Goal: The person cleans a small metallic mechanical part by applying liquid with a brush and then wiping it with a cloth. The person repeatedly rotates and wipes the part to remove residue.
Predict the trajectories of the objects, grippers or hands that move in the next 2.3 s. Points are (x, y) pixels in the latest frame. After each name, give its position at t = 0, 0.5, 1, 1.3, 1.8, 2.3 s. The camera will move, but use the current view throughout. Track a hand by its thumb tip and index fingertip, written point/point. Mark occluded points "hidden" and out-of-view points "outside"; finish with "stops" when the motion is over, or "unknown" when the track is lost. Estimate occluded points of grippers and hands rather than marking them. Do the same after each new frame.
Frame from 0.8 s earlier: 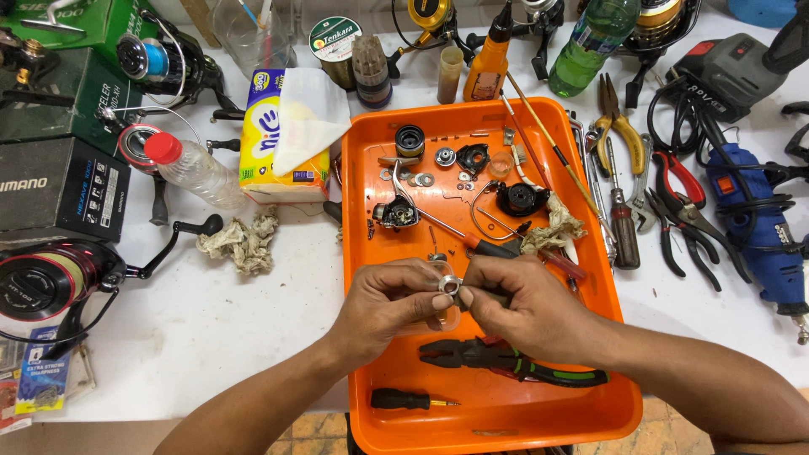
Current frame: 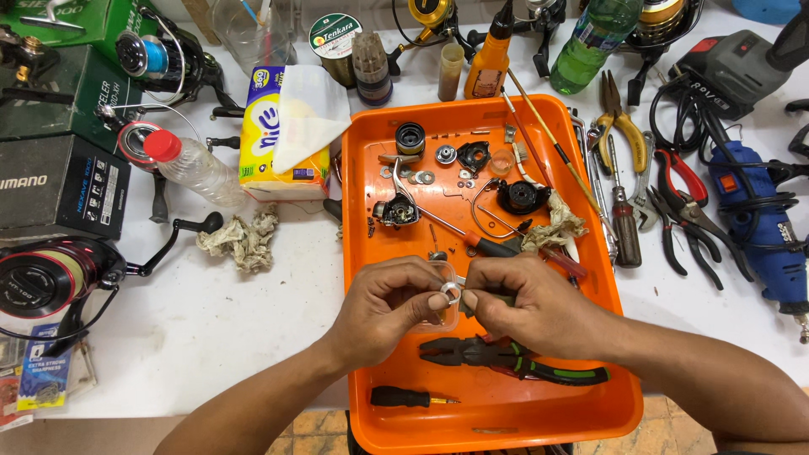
small silver ring-shaped metal part: (450, 292) (448, 303) (445, 310) (445, 312) (446, 317) (446, 320)
left hand: (447, 295)/(450, 294) (448, 295)/(448, 310) (442, 302)/(433, 314) (441, 302)/(433, 314) (442, 307)/(433, 319) (442, 309)/(433, 323)
right hand: (470, 297)/(473, 318) (469, 309)/(473, 327) (462, 319)/(486, 332) stops

